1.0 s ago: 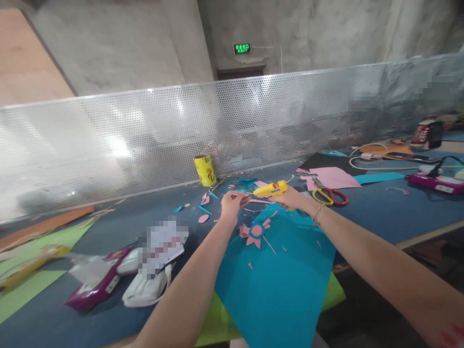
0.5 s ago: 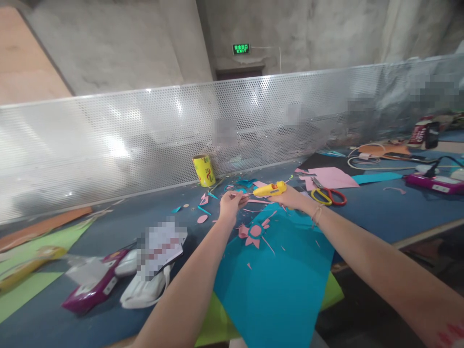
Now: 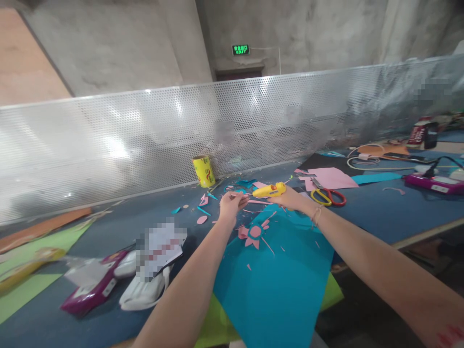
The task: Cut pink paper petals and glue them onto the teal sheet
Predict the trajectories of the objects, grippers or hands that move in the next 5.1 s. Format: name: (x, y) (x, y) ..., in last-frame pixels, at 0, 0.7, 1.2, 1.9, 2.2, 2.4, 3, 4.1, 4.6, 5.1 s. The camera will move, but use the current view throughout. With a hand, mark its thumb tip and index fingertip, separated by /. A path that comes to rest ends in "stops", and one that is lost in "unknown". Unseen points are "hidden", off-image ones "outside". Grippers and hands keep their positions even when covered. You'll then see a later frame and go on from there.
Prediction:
right hand: (269, 202)/(261, 191) (268, 204)/(265, 199) (264, 196)/(262, 197) (265, 198)/(266, 199) (265, 198)/(265, 198) (265, 198)/(264, 196) (266, 199)/(264, 195) (263, 198)/(274, 202) stops

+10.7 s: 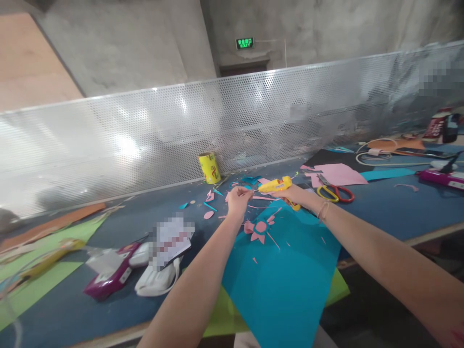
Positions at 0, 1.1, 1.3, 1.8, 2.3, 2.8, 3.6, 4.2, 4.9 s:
yellow hot glue gun: (278, 186) (275, 194) (273, 196) (274, 202) stops
small pink paper piece: (252, 191) (256, 192) (258, 191) (263, 193) (264, 193) (265, 191) (265, 192) (266, 187) (269, 189)
left hand: (253, 193)/(247, 192) (260, 193)/(252, 192) (260, 191)/(254, 192) (266, 194)/(261, 193) (265, 196)/(260, 194) (264, 197)/(260, 193) (268, 195)/(262, 194) (265, 189)/(263, 188) (272, 193)/(267, 191)
right hand: (270, 196)/(277, 198) (272, 204)/(271, 197) (272, 206)/(270, 201) (268, 199)/(264, 197) (268, 195)/(265, 193) (270, 192)/(267, 191) (267, 194)/(266, 193) (269, 188)/(268, 190) (270, 189)/(272, 192)

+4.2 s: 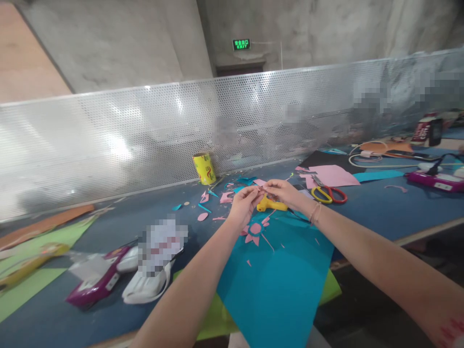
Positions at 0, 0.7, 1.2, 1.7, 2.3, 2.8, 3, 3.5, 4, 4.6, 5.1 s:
left hand: (260, 191)/(258, 190) (266, 195)/(262, 193) (264, 195)/(263, 196) (263, 197)/(267, 197) (262, 200)/(268, 201) (261, 202)/(267, 206) (261, 201)/(268, 207) (260, 202)/(270, 202) (260, 202)/(266, 206) (265, 196)/(266, 196) (267, 198)/(263, 194)
right hand: (264, 189)/(263, 192) (265, 191)/(267, 194) (263, 195)/(265, 197) (263, 196)/(264, 197) (264, 196)/(265, 198) (264, 197)/(267, 199) (264, 197)/(266, 199) (264, 199)/(268, 200) (265, 196)/(264, 195) (266, 193)/(267, 194) (266, 195)/(263, 189)

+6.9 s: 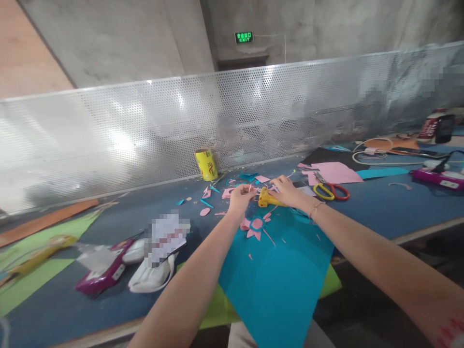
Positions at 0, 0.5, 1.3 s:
yellow hot glue gun: (267, 199) (265, 198) (270, 182)
small pink paper piece: (252, 188) (245, 189) (239, 186)
left hand: (258, 191)/(253, 190) (251, 192)/(249, 190) (244, 184)/(242, 184)
right hand: (271, 192)/(270, 186) (273, 207)/(267, 198) (266, 186)/(268, 192)

